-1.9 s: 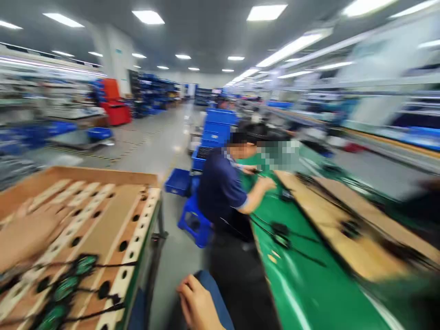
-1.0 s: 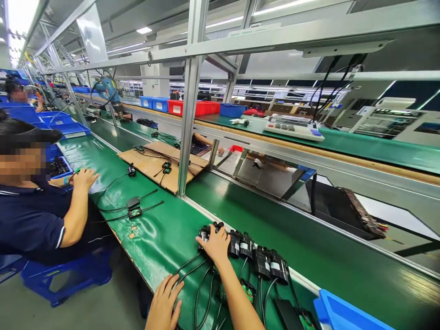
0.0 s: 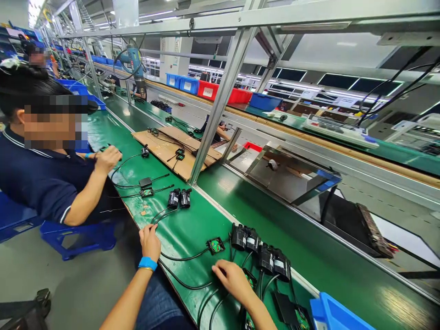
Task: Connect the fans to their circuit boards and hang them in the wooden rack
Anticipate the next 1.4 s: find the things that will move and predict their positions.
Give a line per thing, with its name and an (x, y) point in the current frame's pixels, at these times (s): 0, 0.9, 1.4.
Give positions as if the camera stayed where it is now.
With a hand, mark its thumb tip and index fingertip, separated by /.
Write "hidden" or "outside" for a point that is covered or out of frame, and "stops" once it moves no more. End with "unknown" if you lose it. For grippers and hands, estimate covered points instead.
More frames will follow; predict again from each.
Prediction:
left hand: (152, 234)/(157, 225) (144, 231)/(151, 220) (144, 222)/(149, 213)
right hand: (215, 266)/(219, 276) (219, 284)/(212, 263) (205, 309)/(203, 283)

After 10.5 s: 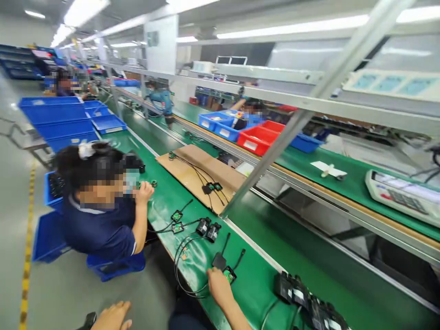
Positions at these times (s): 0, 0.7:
left hand: (131, 323)/(135, 310) (175, 255)/(175, 252)
right hand: (215, 278)/(208, 276) (248, 304)/(236, 297)

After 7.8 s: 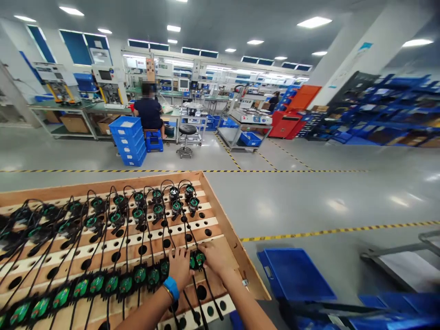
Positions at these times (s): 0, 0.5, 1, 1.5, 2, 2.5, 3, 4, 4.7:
left hand: (194, 269)/(191, 251) (169, 278)/(163, 250) (169, 276)/(166, 255) (176, 275)/(170, 255) (148, 284)/(148, 260) (155, 286)/(150, 255) (164, 282)/(159, 261) (122, 294)/(123, 265) (92, 293)/(98, 266)
right hand: (208, 262)/(198, 246) (196, 261)/(192, 241) (181, 268)/(174, 253) (184, 269)/(172, 259) (162, 276)/(151, 264) (169, 273)/(156, 259) (167, 275)/(161, 267) (128, 281)/(123, 270) (106, 290)/(105, 269)

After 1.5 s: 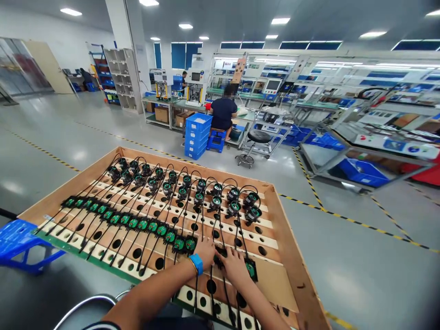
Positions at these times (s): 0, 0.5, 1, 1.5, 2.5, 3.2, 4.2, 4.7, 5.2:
left hand: (216, 267)/(214, 246) (192, 257)/(196, 238) (198, 262)/(199, 235) (206, 264)/(205, 245) (172, 249)/(177, 229) (155, 235)/(162, 220) (142, 234)/(147, 208) (137, 222)/(141, 216) (117, 227)/(124, 209)
right hand: (225, 267)/(215, 251) (205, 258)/(198, 243) (213, 261)/(203, 242) (209, 261)/(204, 251) (178, 243)/(176, 233) (163, 239)/(165, 225) (164, 231)/(156, 224) (152, 228)/(150, 223) (154, 228)/(145, 221)

